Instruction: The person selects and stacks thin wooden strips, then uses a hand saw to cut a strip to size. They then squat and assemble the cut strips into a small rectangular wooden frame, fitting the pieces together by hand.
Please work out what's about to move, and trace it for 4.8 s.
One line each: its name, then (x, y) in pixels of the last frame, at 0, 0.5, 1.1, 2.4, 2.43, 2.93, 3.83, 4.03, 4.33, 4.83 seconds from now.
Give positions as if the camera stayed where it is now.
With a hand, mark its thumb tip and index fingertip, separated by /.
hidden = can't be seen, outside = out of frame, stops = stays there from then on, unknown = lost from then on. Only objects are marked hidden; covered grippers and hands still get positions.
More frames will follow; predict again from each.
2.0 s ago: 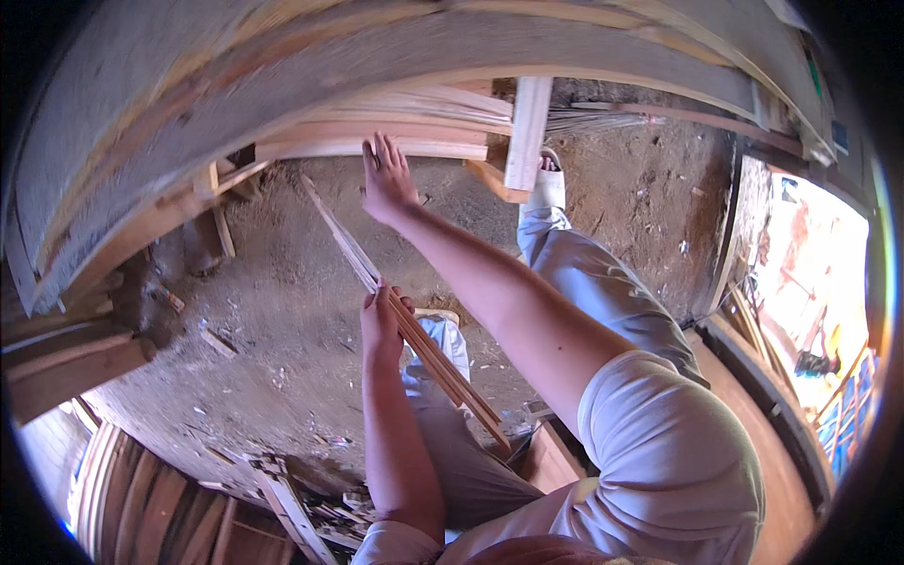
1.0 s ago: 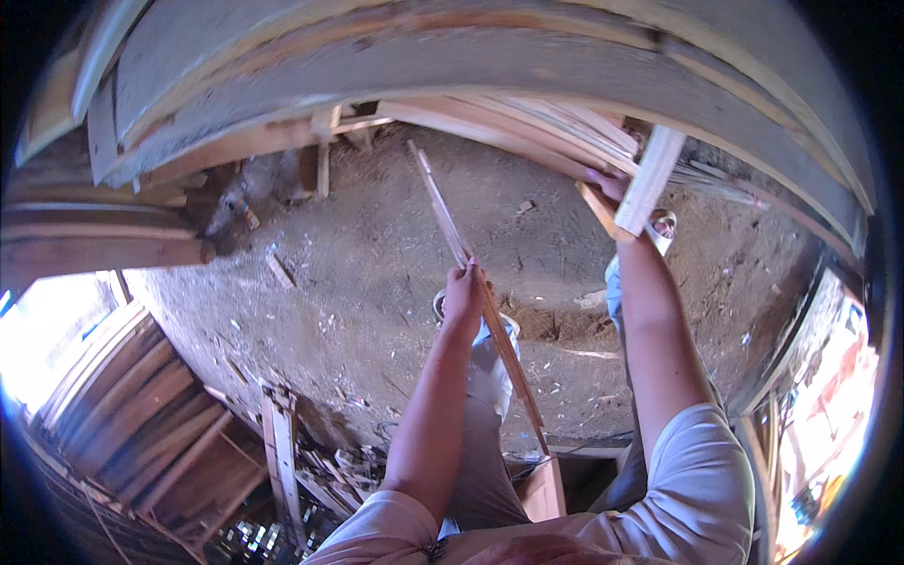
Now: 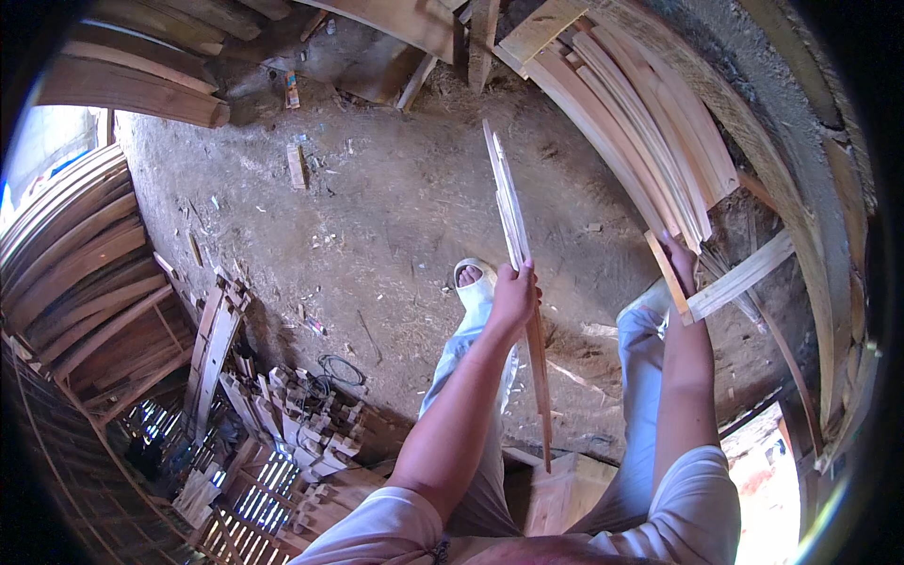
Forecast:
bundle of thin wooden strips: (525, 280) (522, 286) (500, 305) (511, 312) (510, 310) (500, 302) (512, 296) (510, 296) (513, 301) (523, 320)
thin pale wooden strip: hidden hidden hidden (522, 314) (521, 312) (645, 237) (665, 155) (665, 155) (657, 155) hidden
left hand: (529, 258)/(528, 274) (523, 263)/(525, 276) (494, 278)/(503, 283) (495, 282)/(507, 281) (494, 283)/(505, 281) (493, 281)/(503, 288) (509, 280)/(517, 287) (507, 282)/(517, 288) (511, 287)/(517, 296) (519, 301)/(525, 308)
right hand: (664, 231)/(662, 237) (658, 295)/(654, 307) (517, 367)/(526, 350) (533, 348)/(534, 335) (534, 346)/(537, 333) (647, 254)/(646, 244) (658, 167)/(656, 155) (659, 170)/(657, 159) (656, 172)/(656, 161) (647, 163)/(646, 160)

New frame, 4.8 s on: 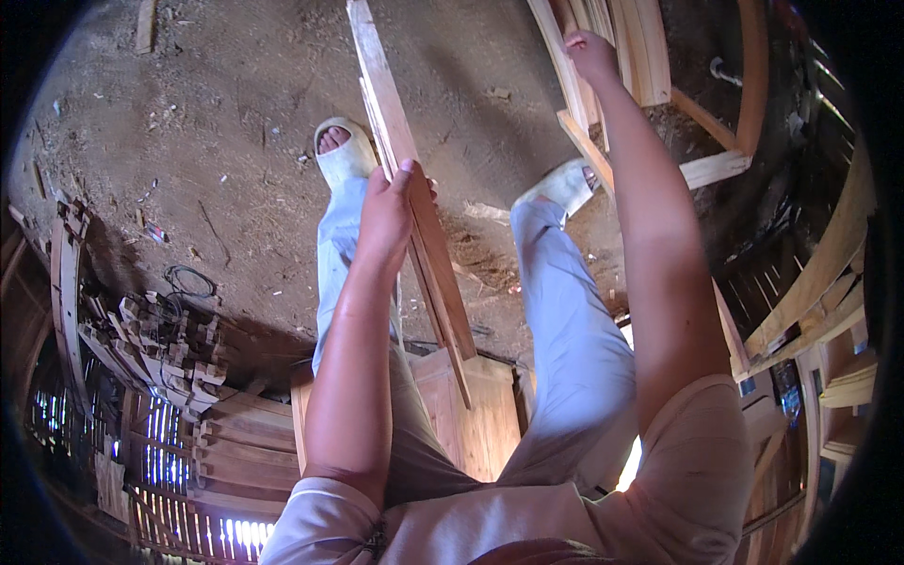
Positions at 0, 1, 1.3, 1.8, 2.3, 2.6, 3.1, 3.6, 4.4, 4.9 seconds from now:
bundle of thin wooden strips: (412, 186) (417, 174) (419, 174) (417, 171) (417, 176) (416, 173) stops
left hand: (407, 161)/(414, 172) (420, 148)/(424, 160) (422, 149)/(427, 162) (420, 149)/(426, 161) (417, 148)/(420, 157) (418, 146)/(422, 157) (429, 144)/(433, 157) (431, 147)/(423, 158) (428, 140)/(428, 158) (425, 140)/(426, 159)
right hand: (567, 47)/(566, 44) (530, 76)/(547, 69) (550, 60)/(554, 53) (550, 53)/(554, 45) (545, 52)/(551, 47) (545, 51)/(551, 46) (556, 55)/(564, 45) (546, 49)/(567, 45) (548, 56)/(573, 46) (552, 39)/(569, 30)

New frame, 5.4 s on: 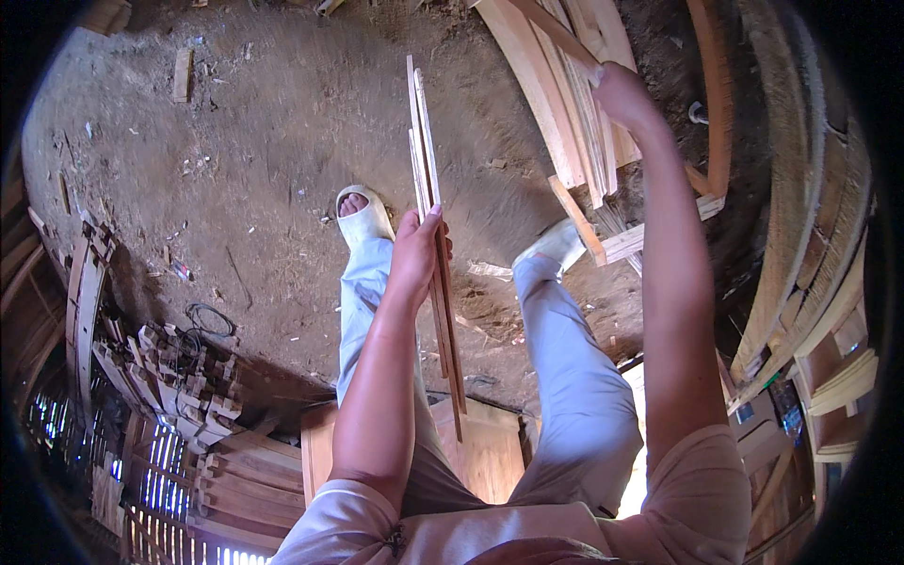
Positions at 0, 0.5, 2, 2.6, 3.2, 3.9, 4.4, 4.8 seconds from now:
bundle of thin wooden strips: (435, 237) (416, 274) hidden hidden hidden hidden hidden (472, 396)
flat pale wooden strip: (600, 71) (533, 278) hidden hidden hidden hidden hidden hidden
left hand: (436, 205)/(438, 220) (412, 225)/(416, 236) unknown
right hand: (596, 84)/(598, 82) (551, 313)/(542, 315) unknown

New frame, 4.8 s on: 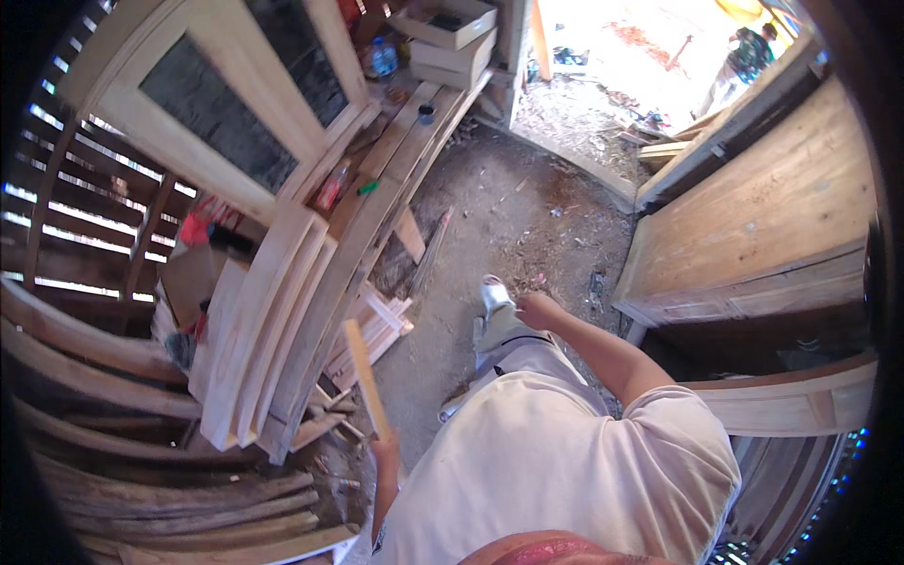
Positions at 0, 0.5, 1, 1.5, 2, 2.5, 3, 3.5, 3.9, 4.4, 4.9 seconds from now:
bundle of thin wooden strips: (379, 421) (607, 204) (722, 181) (698, 60) (677, 38) (703, 27) (698, 10) outside outside outside outside
left hand: (394, 432)/(389, 436) (598, 236)/(588, 226) (717, 188)/(719, 187) (693, 61)/(694, 64) (672, 40)/(674, 43) (699, 28)/(698, 29) (691, 11)/(691, 13) outside/(669, 1) outside outside outside
right hand: (517, 318)/(518, 315) (595, 292)/(597, 295) (603, 229)/(602, 230) (607, 130)/(605, 133) (613, 104)/(616, 107) (667, 86)/(670, 93) (674, 60)/(674, 66) (660, 35)/(661, 41) (650, 20)/(648, 24) (628, 20)/(627, 23) (611, 10)/(612, 13)

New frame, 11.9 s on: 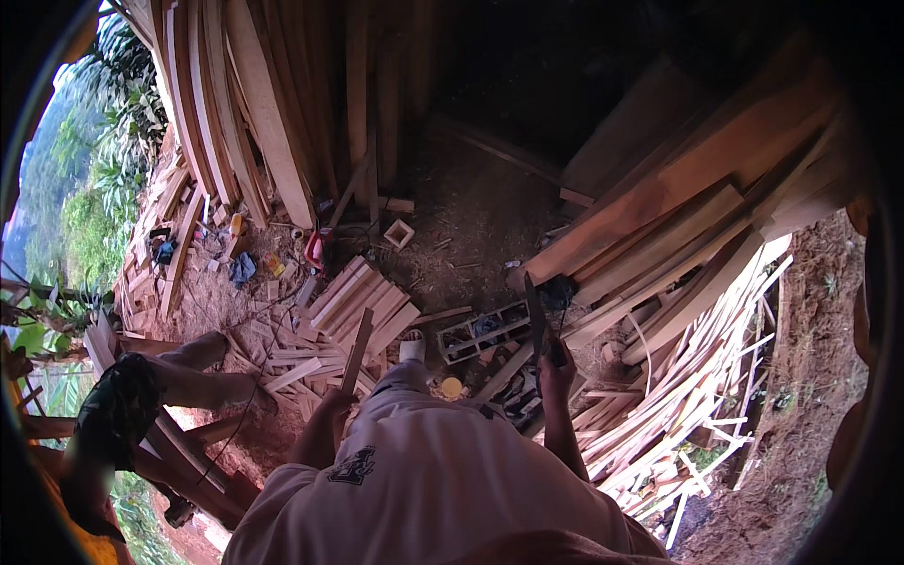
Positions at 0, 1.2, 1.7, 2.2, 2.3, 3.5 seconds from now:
bundle of thin wooden strips: hidden (449, 57) (481, 21) (529, 14) (541, 12) (631, 71)
hand saw: (538, 322) (543, 83) (550, 30) (573, 24) (580, 28) (582, 29)
right hand: (548, 354)/(555, 339) (554, 75)/(558, 76) (558, 24)/(559, 28) (581, 22)/(582, 28) (586, 25)/(588, 31) (577, 21)/(580, 28)

